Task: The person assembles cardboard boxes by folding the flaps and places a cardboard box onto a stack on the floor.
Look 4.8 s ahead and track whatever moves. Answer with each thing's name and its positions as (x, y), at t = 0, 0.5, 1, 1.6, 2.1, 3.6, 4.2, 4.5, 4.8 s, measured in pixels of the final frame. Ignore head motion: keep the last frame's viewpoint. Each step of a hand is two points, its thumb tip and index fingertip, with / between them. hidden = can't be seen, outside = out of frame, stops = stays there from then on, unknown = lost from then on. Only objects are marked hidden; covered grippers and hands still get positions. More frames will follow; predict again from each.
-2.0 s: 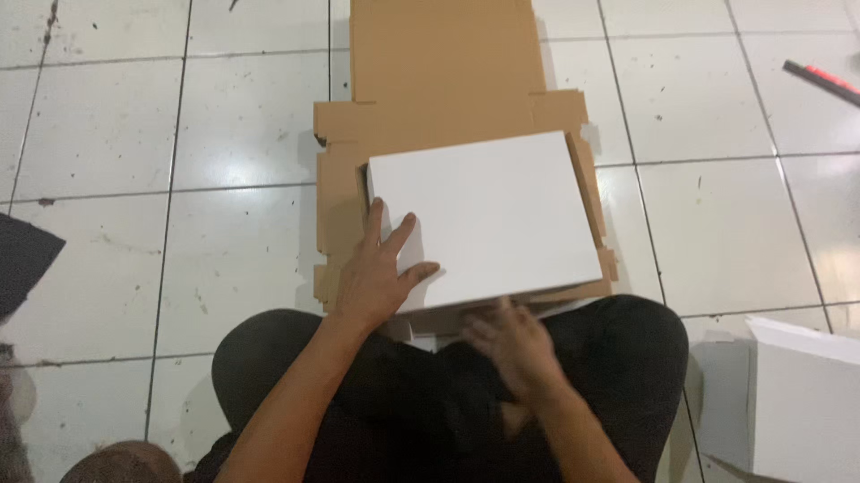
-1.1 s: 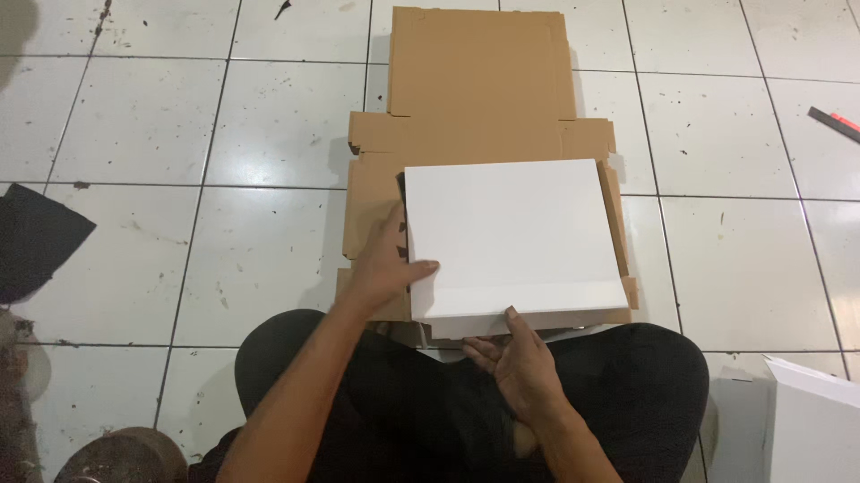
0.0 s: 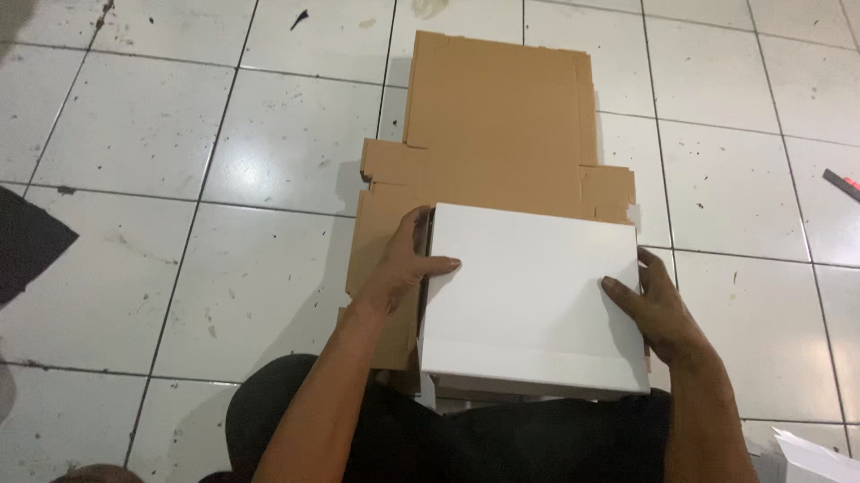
partly folded white cardboard box: (533, 298) (535, 299) (535, 293) (536, 316) (531, 307) (539, 323) (537, 314) (538, 311) (536, 319)
left hand: (464, 267)/(426, 208) (486, 259)/(426, 209) (475, 236)/(435, 200) (469, 240)/(446, 227) (459, 231)/(439, 224) (466, 283)/(443, 258) (465, 279)/(439, 253) (471, 281)/(441, 256) (498, 326)/(460, 263)
right hand: (595, 276)/(632, 252) (589, 284)/(619, 251) (593, 251)/(625, 230) (594, 254)/(608, 226) (591, 286)/(632, 256) (491, 459)/(504, 406) (469, 395)/(468, 380) (498, 376)/(504, 364) (492, 379)/(501, 359)

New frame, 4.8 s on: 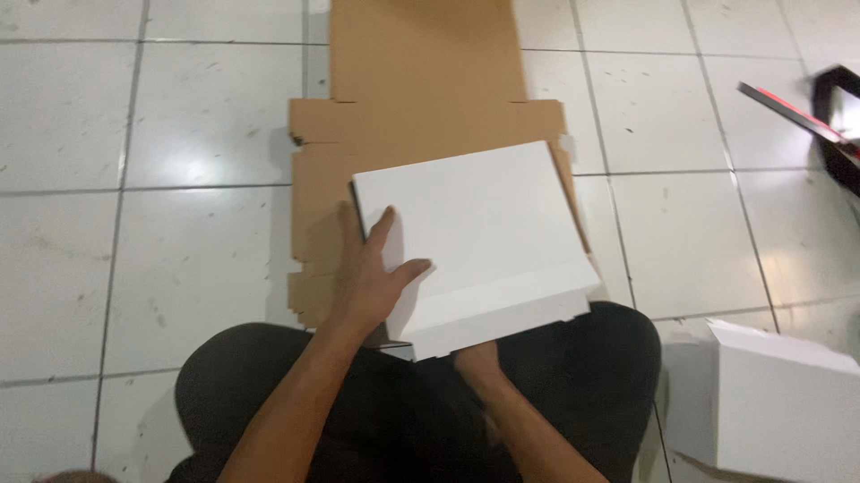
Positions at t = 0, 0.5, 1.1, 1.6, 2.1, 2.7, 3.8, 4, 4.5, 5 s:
partly folded white cardboard box: (473, 246) (476, 241) (474, 240) (470, 227) (471, 222) (469, 220) (473, 219) (472, 219) (469, 218) (459, 218)
assembled white cardboard box: (771, 408) (771, 408) (771, 408) (771, 408) (771, 408) (771, 408) (771, 408) (771, 408) (771, 408) (804, 420)
left hand: (427, 248)/(387, 197) (432, 276)/(428, 246) (440, 293)/(425, 248) (440, 323)/(426, 249) (417, 313)/(439, 251) (421, 320)/(442, 251) (419, 325)/(443, 251) (420, 322)/(441, 250) (421, 321)/(443, 249) (413, 317)/(438, 249)
right hand: (445, 314)/(452, 295) (553, 307)/(493, 286) (437, 330)/(421, 313) (475, 299)/(431, 293) (480, 292)/(480, 290) (552, 275)/(543, 270) (565, 264)/(550, 256) (570, 265)/(566, 251) (556, 270)/(557, 251) (701, 367)/(734, 338)

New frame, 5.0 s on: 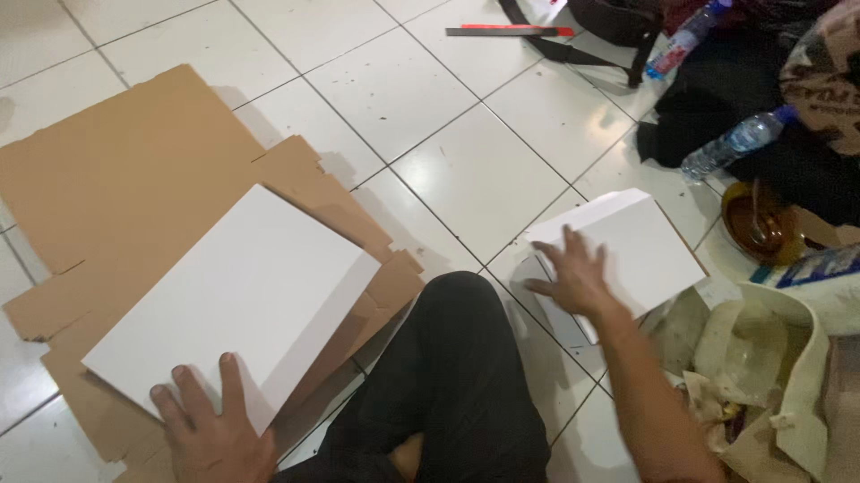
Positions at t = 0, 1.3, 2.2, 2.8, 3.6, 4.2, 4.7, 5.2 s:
assembled white cardboard box: (618, 264) (604, 385) (595, 319) (581, 322) stops
left hand: (263, 427)/(227, 359) (262, 422)/(229, 358) (275, 424)/(226, 355) (289, 399)/(218, 356) (284, 388)/(222, 352) (292, 398)/(223, 352) (285, 407)/(225, 359) (282, 406)/(226, 360)
right hand: (523, 283)/(533, 242) (619, 290)/(618, 317) (637, 285)/(649, 323) (350, 271)/(363, 252) (347, 268)/(346, 261) (351, 267)/(358, 273) (363, 260)/(365, 262) (354, 272)/(343, 250)

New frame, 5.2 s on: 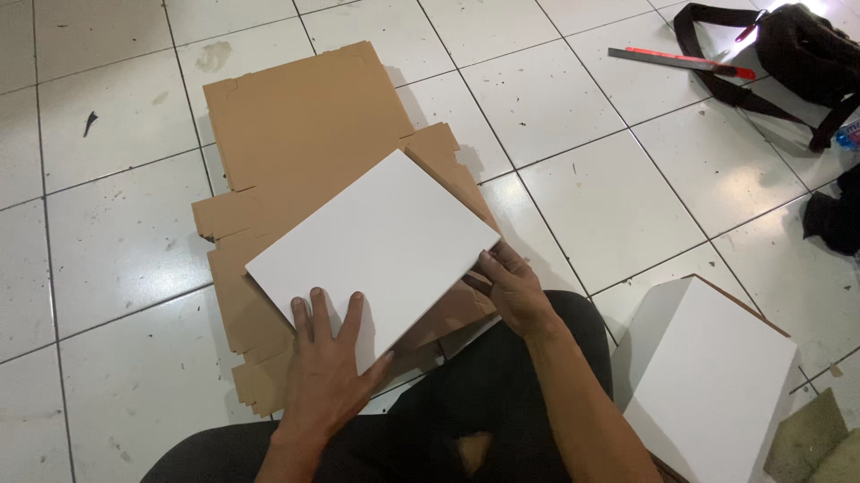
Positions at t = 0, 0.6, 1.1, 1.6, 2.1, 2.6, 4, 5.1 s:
left hand: (387, 354)/(356, 297) (386, 351)/(359, 296) (351, 385)/(354, 301) (340, 363)/(357, 301) (351, 348)/(358, 302) (348, 354)/(357, 303) (359, 349)/(356, 302) (356, 344)/(357, 302)
right hand: (481, 256)/(473, 233) (483, 251)/(474, 231) (479, 249)/(472, 239) (507, 210)/(466, 221) (482, 238)/(481, 234) (478, 239)/(476, 239) (455, 228)/(451, 234) (465, 238)/(458, 251)

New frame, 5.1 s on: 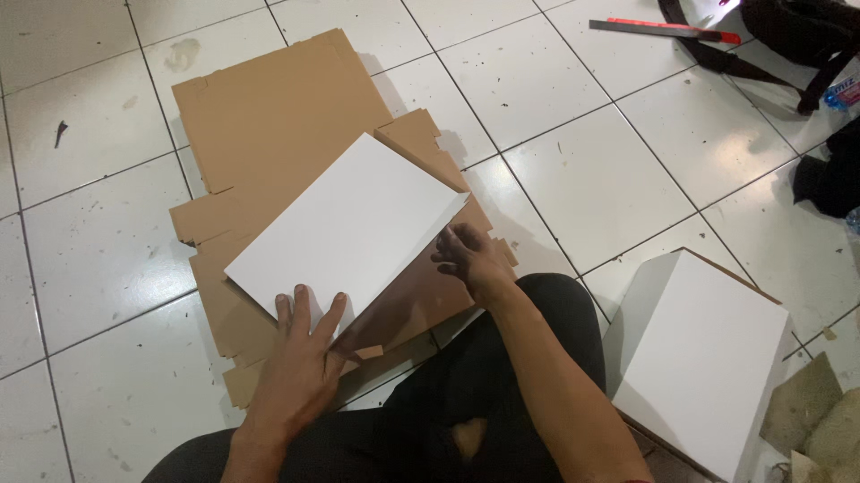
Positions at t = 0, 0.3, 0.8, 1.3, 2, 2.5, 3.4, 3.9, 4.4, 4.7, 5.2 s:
left hand: (342, 342)/(340, 299) (341, 348)/(341, 299) (343, 345)/(340, 298) (341, 343)/(342, 298) (355, 336)/(342, 294) (362, 334)/(346, 297) (387, 317)/(373, 292) (382, 311)/(368, 301) (377, 307)/(367, 298) (382, 303)/(369, 301) (392, 280)/(380, 287)
right hand: (446, 227)/(441, 241) (440, 231)/(442, 233) (436, 233)/(447, 238) (436, 234)/(436, 223) (454, 226)/(425, 221) (463, 247)/(445, 234) (466, 244)/(457, 250) (443, 241)/(440, 240) (436, 242)/(436, 236) (438, 245)/(443, 242) (433, 238)/(431, 232)

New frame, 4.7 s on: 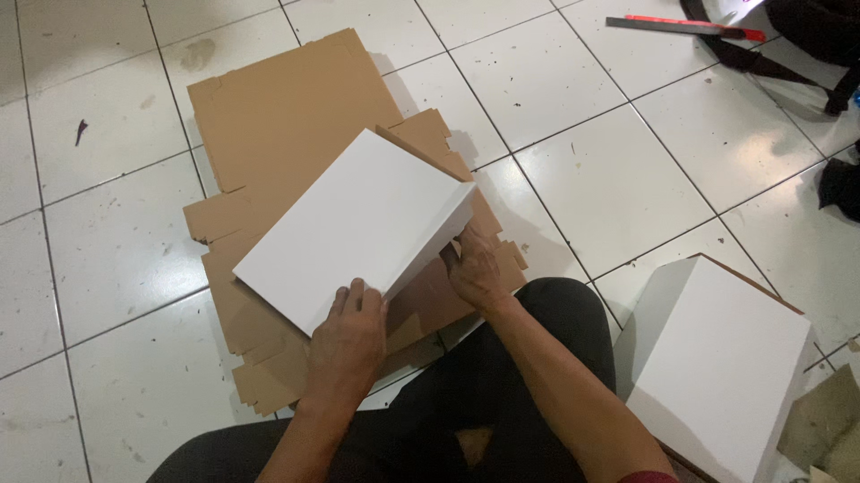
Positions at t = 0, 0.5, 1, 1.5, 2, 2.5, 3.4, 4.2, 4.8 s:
left hand: (386, 306)/(374, 303) (397, 282)/(385, 289) (392, 288)/(382, 294) (410, 256)/(405, 257) (408, 253)/(405, 248) (411, 242)/(408, 244) (413, 240)/(414, 249) (428, 233)/(415, 244) (434, 230)/(416, 239)
right hand: (445, 246)/(450, 243) (440, 240)/(438, 233) (437, 227)/(429, 210) (433, 231)/(431, 223) (438, 227)/(437, 207) (450, 209)/(455, 206) (436, 212)/(448, 210) (436, 215)/(445, 211) (439, 221)/(443, 215)

